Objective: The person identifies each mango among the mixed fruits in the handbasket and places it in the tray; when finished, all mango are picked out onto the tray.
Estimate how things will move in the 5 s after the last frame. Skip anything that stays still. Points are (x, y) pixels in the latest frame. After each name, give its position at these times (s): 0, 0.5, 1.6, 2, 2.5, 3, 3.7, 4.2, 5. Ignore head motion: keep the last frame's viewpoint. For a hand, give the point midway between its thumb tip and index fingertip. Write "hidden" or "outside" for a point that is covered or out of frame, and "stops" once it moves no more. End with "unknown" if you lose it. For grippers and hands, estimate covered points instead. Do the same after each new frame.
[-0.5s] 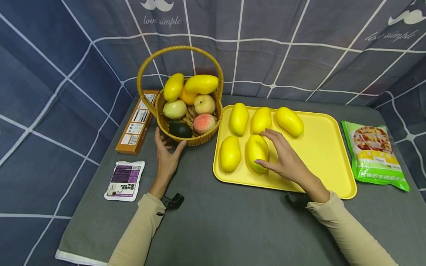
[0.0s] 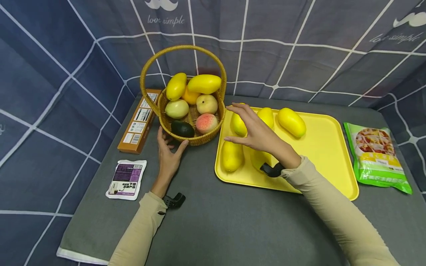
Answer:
yellow mango: (204, 84) (204, 84) (196, 84) (196, 85) (198, 85) (199, 86) (199, 89) (202, 98) (226, 115)
right hand: (225, 123) (194, 96) (188, 93) (188, 96) (193, 92) (194, 94) (193, 93) (197, 102) (224, 121)

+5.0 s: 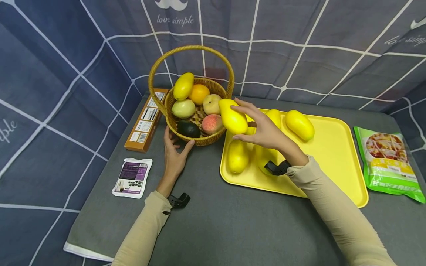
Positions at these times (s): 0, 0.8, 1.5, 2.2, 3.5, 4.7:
yellow mango: (233, 117) (288, 136) (296, 154) (297, 155) (290, 148) (290, 148)
right hand: (231, 122) (286, 144) (294, 161) (295, 162) (263, 135) (188, 96)

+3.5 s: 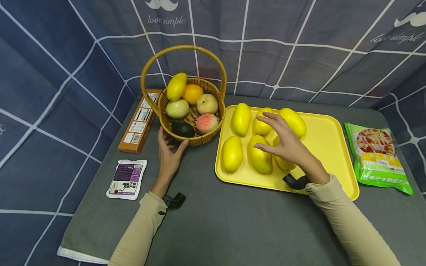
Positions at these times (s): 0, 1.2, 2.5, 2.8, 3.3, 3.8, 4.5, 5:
yellow mango: (176, 86) (176, 86) (176, 86) (176, 87) (182, 87) (189, 93) (200, 105) (221, 109)
right hand: (256, 133) (182, 96) (167, 90) (169, 90) (176, 90) (184, 99) (197, 114) (220, 119)

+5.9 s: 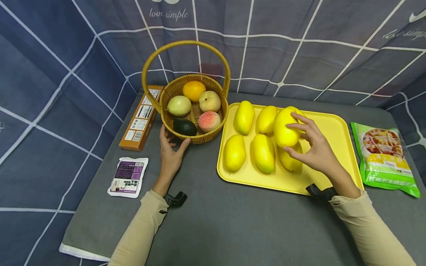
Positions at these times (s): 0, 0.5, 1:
yellow mango: (287, 128) (321, 143) (322, 160)
right hand: (288, 139) (326, 153) (325, 168)

